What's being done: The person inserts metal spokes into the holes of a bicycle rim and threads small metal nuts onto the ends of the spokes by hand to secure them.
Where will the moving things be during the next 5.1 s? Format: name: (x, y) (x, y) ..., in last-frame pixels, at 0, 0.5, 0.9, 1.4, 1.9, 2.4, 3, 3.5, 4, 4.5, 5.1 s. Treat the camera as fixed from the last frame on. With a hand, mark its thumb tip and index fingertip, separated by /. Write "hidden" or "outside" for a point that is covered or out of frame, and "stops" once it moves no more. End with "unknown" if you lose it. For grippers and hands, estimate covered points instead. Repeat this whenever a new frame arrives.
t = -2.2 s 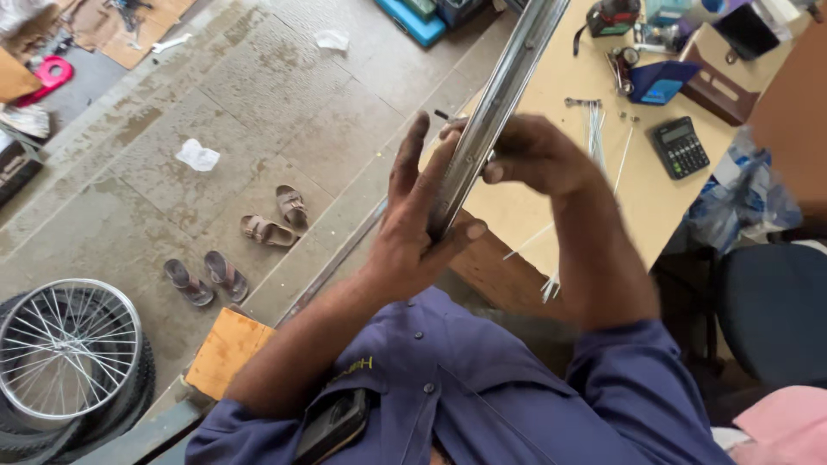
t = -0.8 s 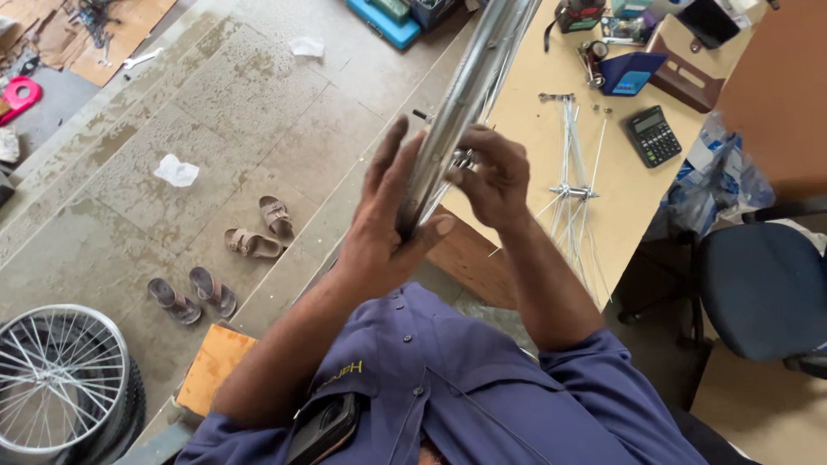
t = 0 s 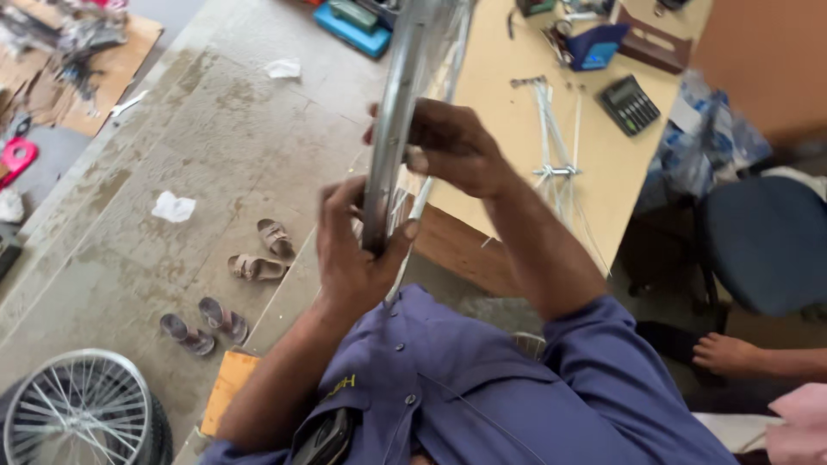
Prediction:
silver spoked bicycle wheel: (401, 139) (398, 125) (411, 123) (419, 126) (419, 133) (419, 131) (416, 128) (422, 123) (418, 118) (422, 124) (403, 128)
left hand: (411, 221)/(365, 176) (412, 226)/(376, 206) (413, 226)/(380, 208) (420, 227)/(386, 204) (424, 229)/(392, 204) (427, 227)/(393, 203) (426, 226)/(394, 201) (423, 222)/(390, 195) (422, 224)/(390, 196) (419, 208)/(381, 144) (395, 233)/(371, 190)
right hand: (410, 153)/(383, 108) (409, 161)/(416, 131) (376, 167)/(394, 126) (401, 154)/(389, 120) (391, 149)/(419, 142) (398, 166)/(402, 130) (430, 163)/(410, 124) (428, 142)/(419, 120) (379, 157)/(400, 142) (441, 149)/(447, 122) (390, 155)/(406, 131)

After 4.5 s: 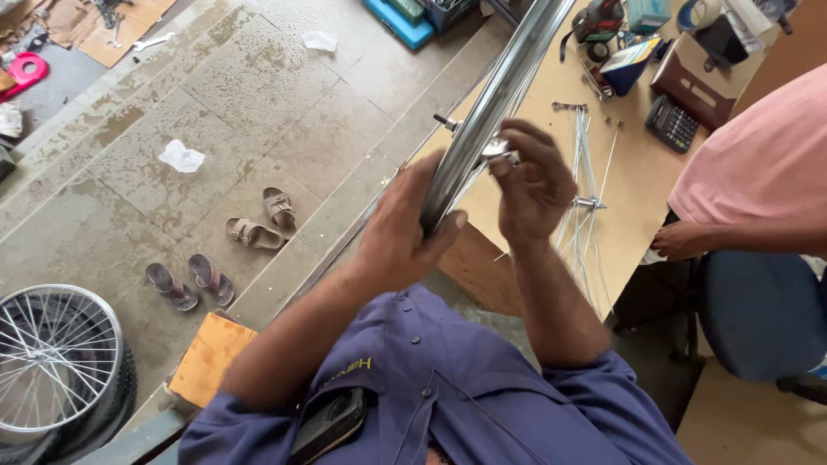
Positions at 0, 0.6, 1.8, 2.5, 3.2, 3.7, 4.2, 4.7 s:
silver spoked bicycle wheel: (483, 133) (466, 133) (459, 137) (480, 140) (480, 138) (482, 147) (476, 141) (479, 140)
left hand: (463, 215)/(441, 145) (433, 235)/(422, 187) (430, 241)/(422, 192) (437, 244)/(438, 197) (438, 243)/(441, 199) (440, 253)/(443, 207) (442, 252)/(439, 198) (437, 246)/(439, 195)
right hand: (494, 161)/(506, 136) (444, 157)/(466, 137) (443, 149)/(477, 135) (443, 137)/(480, 107) (455, 147)/(487, 122) (485, 163)/(470, 132) (471, 150)/(500, 137) (467, 165)/(479, 126)

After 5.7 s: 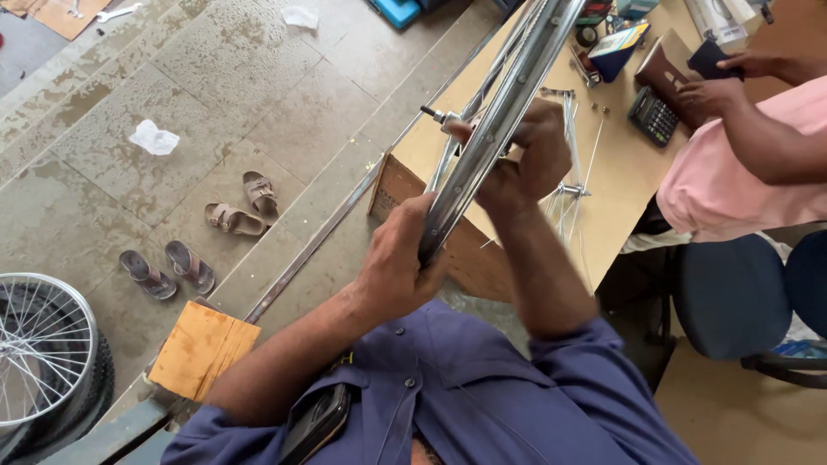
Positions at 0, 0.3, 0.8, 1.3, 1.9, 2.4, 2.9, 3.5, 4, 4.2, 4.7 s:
right hand: (437, 127)/(476, 112) (486, 146)/(490, 118) (495, 139)/(472, 98) (445, 124)/(491, 127) (485, 155)/(485, 101) (453, 124)/(494, 128) (483, 166)/(475, 104) (458, 137)/(489, 130) (483, 162)/(483, 105) (488, 168)/(480, 110) (481, 141)/(486, 117)

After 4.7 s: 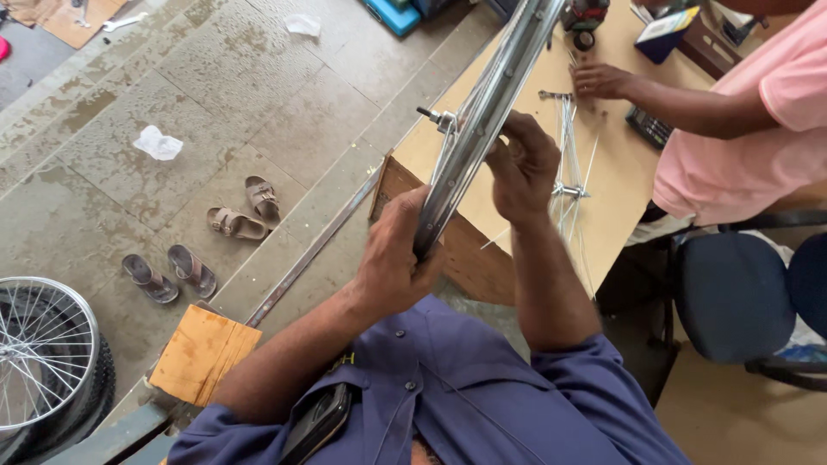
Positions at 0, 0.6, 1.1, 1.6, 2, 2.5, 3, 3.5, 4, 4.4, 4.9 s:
silver spoked bicycle wheel: (470, 129) (480, 133) (482, 130) (480, 129) (479, 130) (480, 134) (474, 129) (469, 130) (473, 134) (485, 138) (481, 136)
left hand: (435, 240)/(435, 188) (439, 242)/(439, 187) (438, 243)/(440, 192) (440, 242)/(440, 192) (432, 239)/(438, 189) (435, 245)/(438, 189) (416, 245)/(418, 213) (413, 257)/(412, 225) (413, 260)/(413, 224) (415, 261)/(412, 227) (413, 265)/(413, 231)
right hand: (483, 139)/(488, 115) (454, 142)/(489, 115) (502, 133)/(490, 98) (502, 161)/(491, 112) (490, 150)/(480, 100) (463, 143)/(499, 129) (539, 114)/(545, 92) (519, 83)/(507, 46) (496, 110)/(504, 94) (497, 133)/(501, 81) (515, 110)/(501, 85)

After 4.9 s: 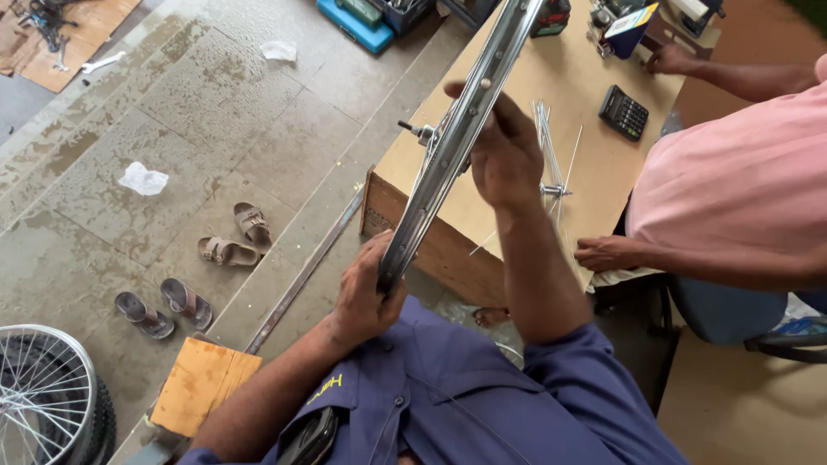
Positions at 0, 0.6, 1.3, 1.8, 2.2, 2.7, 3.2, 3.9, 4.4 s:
silver spoked bicycle wheel: (451, 145) (445, 142) (459, 151) (461, 149) (457, 143) (458, 148) (455, 145) (457, 145) (421, 136)
right hand: (481, 117)/(466, 93) (434, 121)/(469, 112) (447, 133)/(487, 100) (511, 111)/(483, 81) (446, 107)/(489, 113) (496, 131)/(476, 85) (477, 131)/(476, 118) (500, 124)/(465, 90) (439, 135)/(478, 153)

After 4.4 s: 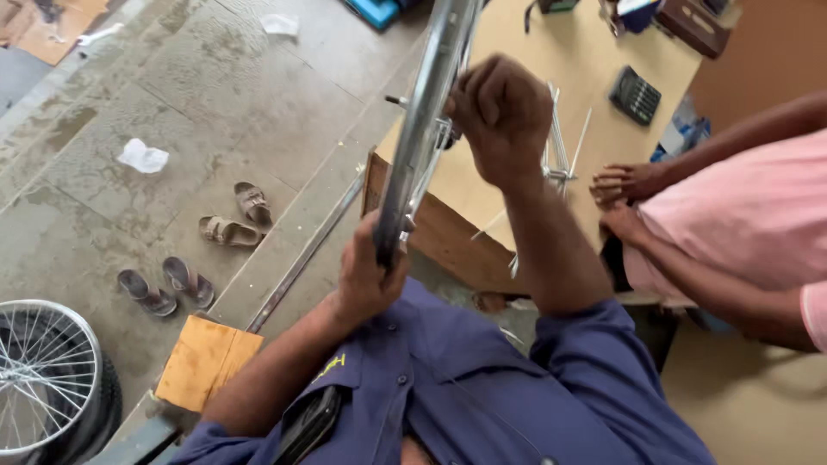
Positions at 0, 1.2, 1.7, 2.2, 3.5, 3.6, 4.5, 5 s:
silver spoked bicycle wheel: (425, 116) (512, 118) (476, 152) (368, 139) (363, 162) (355, 154) (345, 207) (318, 33)
small shiny metal spoke key: hidden hidden hidden hidden (189, 147) (194, 154) (260, 235) (153, 203)
left hand: (400, 259)/(389, 221) (233, 244)/(222, 233) (220, 208)/(212, 198) (206, 239)/(196, 235) (211, 161)/(192, 144) (193, 162)/(181, 140) (269, 234)/(265, 223) (181, 196)/(158, 200)
right hand: (443, 115)/(484, 134) (576, 203)/(582, 191) (425, 189)/(424, 180) (412, 133)/(403, 127) (380, 148)/(386, 152) (365, 141)/(372, 146) (368, 208)/(367, 212) (362, 45)/(351, 42)

